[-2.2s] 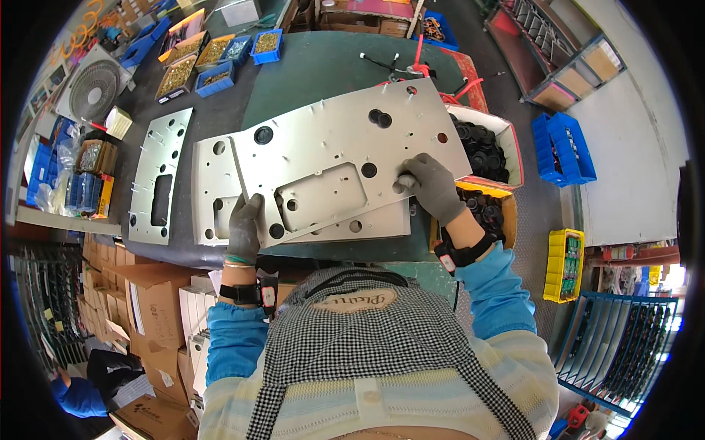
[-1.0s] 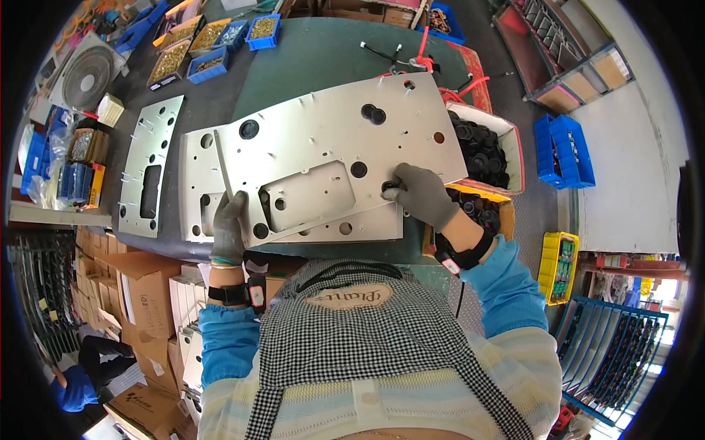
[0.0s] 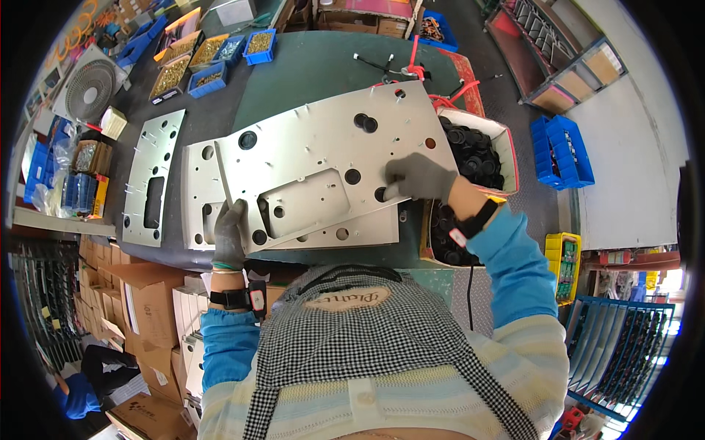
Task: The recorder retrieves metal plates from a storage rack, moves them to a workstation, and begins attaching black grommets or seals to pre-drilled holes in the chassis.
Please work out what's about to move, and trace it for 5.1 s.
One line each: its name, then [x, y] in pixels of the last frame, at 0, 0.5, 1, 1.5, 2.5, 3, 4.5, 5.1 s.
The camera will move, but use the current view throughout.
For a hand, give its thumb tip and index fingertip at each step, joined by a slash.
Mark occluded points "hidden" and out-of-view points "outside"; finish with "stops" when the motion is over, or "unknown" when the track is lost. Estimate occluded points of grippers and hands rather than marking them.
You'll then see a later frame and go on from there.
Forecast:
silver metal plate with holes: [331, 157] [328, 156] [329, 157] [321, 152] [320, 154] [326, 166] [319, 169] [327, 157]
black rubber grommet: [381, 195] [380, 192] [378, 195] [339, 186] [348, 196] [373, 203] [364, 209] [349, 199]
black rubber grommet: [360, 120] [358, 118] [405, 154] [400, 177] [408, 185] [411, 188] [403, 194] [387, 186]
left hand: [240, 202]/[250, 193] [240, 203]/[247, 191] [238, 204]/[241, 195] [244, 201]/[227, 190] [244, 221]/[226, 207] [235, 209]/[240, 201] [233, 216]/[234, 204] [228, 209]/[229, 198]
right hand: [388, 196]/[395, 185] [390, 164]/[398, 158] [406, 150]/[408, 148] [402, 180]/[407, 178] [400, 172]/[401, 165] [438, 163]/[436, 154] [424, 147]/[427, 146] [420, 151]/[424, 146]

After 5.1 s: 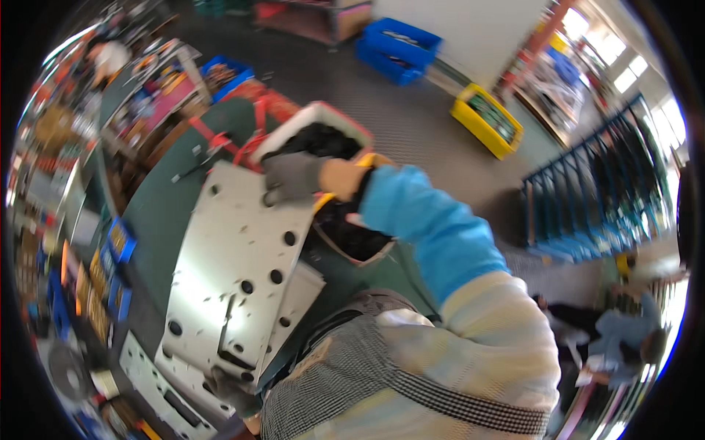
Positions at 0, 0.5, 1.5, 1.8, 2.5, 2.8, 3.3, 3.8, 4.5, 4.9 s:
silver metal plate with holes: [230, 267] [234, 274] [235, 288] [236, 295] [243, 286] [241, 287] [236, 292] stops
black rubber grommet: [275, 276] [288, 274] [306, 272] [307, 286] [301, 289] [297, 293] [306, 283] [306, 285] [316, 287] [316, 280]
black rubber grommet: [289, 238] [302, 234] [322, 236] [326, 251] [321, 253] [316, 257] [325, 249] [326, 251] [335, 252] [334, 244]
black rubber grommet: hidden hidden hidden hidden hidden hidden [359, 196] [249, 183] [263, 184] [263, 175]
right hand: [269, 203]/[271, 192] [278, 202]/[273, 184] [207, 194]/[188, 176] [228, 201]/[208, 189] [343, 198]/[340, 187] [355, 208]/[351, 199] [355, 201]/[348, 190] [236, 188]/[237, 184] [246, 192]/[248, 184] [244, 191]/[242, 180]

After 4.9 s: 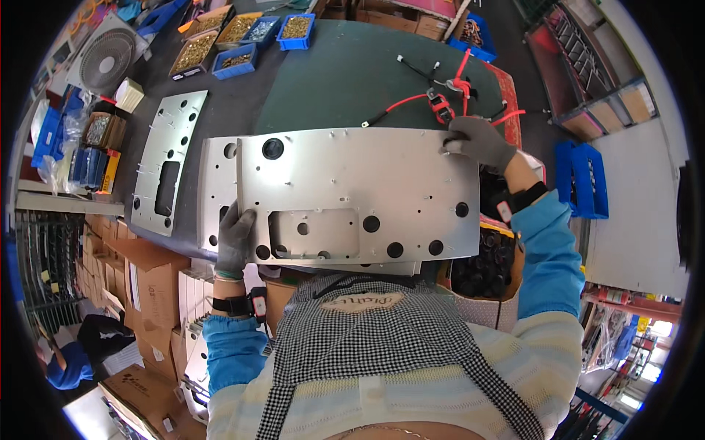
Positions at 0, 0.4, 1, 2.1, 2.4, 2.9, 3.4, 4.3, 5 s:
silver metal plate with holes: [358, 195] [353, 199] [354, 182] [131, 190] [170, 173] stops
silver metal plate with holes: [219, 191] [219, 191] [219, 191] [219, 191] [219, 191] [326, 223] [362, 201] [322, 208] [320, 212]
black rubber grommet: [394, 250] [390, 253] hidden [137, 169] [189, 157] hidden hidden hidden hidden
black rubber grommet: [435, 247] [431, 251] hidden [134, 138] [196, 134] hidden hidden hidden hidden
black rubber grommet: [449, 145] [442, 148] [421, 134] [91, 155] [152, 130] hidden hidden hidden hidden
left hand: [249, 213]/[253, 198] [249, 218]/[253, 204] [236, 223]/[249, 217] [134, 280]/[134, 270] [143, 242]/[146, 240] [200, 236]/[204, 239] [256, 262]/[259, 259] [276, 246]/[273, 237] [275, 249]/[273, 234]
right hand: [448, 146]/[454, 138] [447, 152]/[452, 138] [350, 237]/[346, 226] [386, 234]/[379, 215] [381, 254]/[375, 235] [509, 235]/[513, 227] [499, 215]/[499, 208] [266, 148]/[270, 142] [272, 154]/[275, 144]

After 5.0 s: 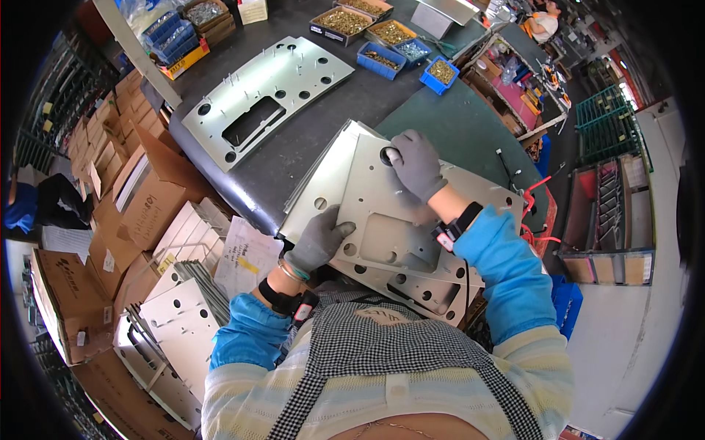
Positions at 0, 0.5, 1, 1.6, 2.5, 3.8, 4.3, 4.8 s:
silver metal plate with holes: [424, 218] [417, 212] [412, 213] [440, 227] [449, 222] [425, 210] [435, 213] [433, 217]
large black rubber grommet: [388, 155] [393, 154] [389, 165] [372, 150] [381, 151] [378, 152] [381, 151] [374, 154]
left hand: [349, 227]/[349, 213] [351, 225]/[351, 210] [349, 230]/[350, 215] [330, 213]/[335, 208] [345, 217]/[350, 210] [341, 212]/[348, 208] [344, 222]/[347, 213] [336, 245]/[342, 215]
right hand: [391, 150]/[398, 144] [398, 161]/[397, 146] [394, 164]/[399, 156] [510, 274]/[511, 270] [508, 308]/[502, 308] [348, 247]/[355, 239] [351, 246]/[354, 230] [345, 240]/[345, 226]

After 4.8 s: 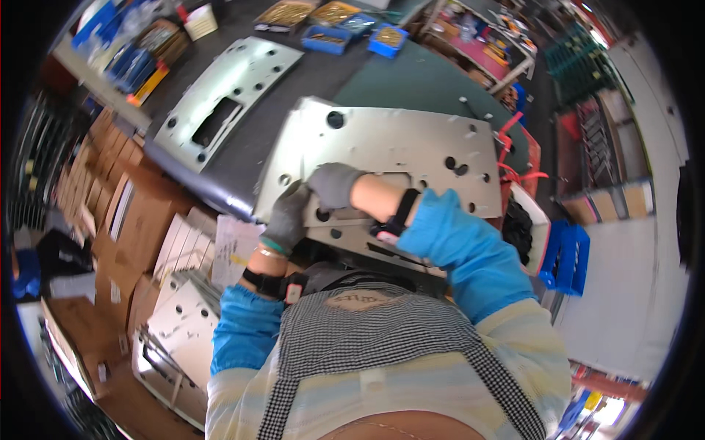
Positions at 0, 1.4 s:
left hand: [317, 214]/[317, 184] [313, 189]/[319, 184]
right hand: [325, 209]/[323, 195] [430, 182]/[433, 184]

